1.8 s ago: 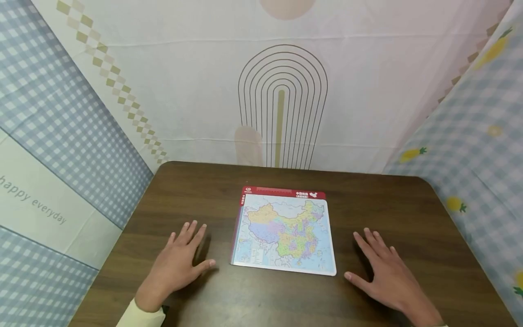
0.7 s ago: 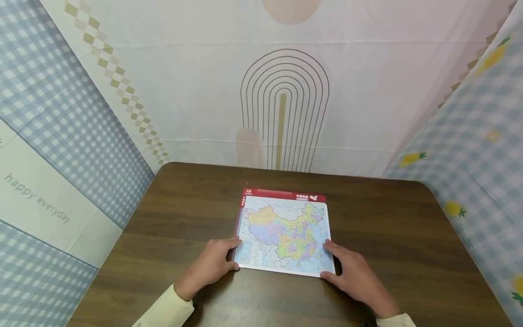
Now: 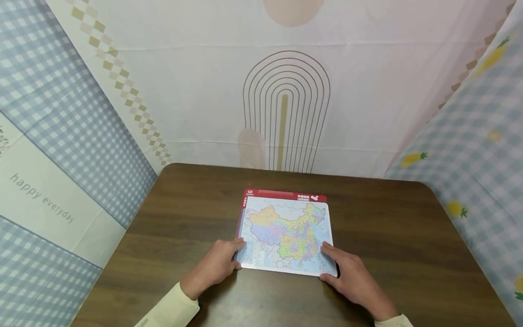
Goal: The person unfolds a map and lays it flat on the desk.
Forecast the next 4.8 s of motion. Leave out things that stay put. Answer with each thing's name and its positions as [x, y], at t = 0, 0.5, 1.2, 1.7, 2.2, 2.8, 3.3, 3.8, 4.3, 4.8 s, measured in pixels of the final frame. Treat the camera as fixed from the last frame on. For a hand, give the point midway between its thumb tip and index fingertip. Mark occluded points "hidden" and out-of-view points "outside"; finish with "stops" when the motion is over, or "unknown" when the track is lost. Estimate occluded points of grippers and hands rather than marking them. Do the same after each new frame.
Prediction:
left hand: [246, 256] [246, 269] [250, 284] [257, 281] [242, 246] [228, 211] [230, 213] [234, 212] [236, 220] [238, 226]
right hand: [322, 260] [324, 255] [325, 244] [325, 234] [304, 244] [250, 275] [251, 277] [253, 280] [262, 285] [282, 275]

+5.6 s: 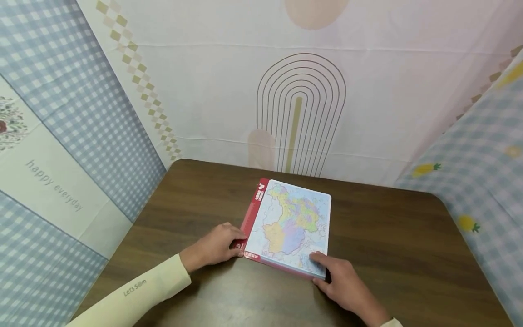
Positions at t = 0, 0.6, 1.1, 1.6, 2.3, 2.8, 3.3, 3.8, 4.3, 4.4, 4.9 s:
folded map of China with red border: [288, 228] [288, 225] [288, 225] [288, 224] [289, 225] [289, 225] [288, 225] [294, 221] stops
right hand: [312, 267] [321, 261] [323, 260] [297, 257] [261, 252] [258, 251] [265, 246] [286, 238] [322, 232] [327, 232] [348, 232]

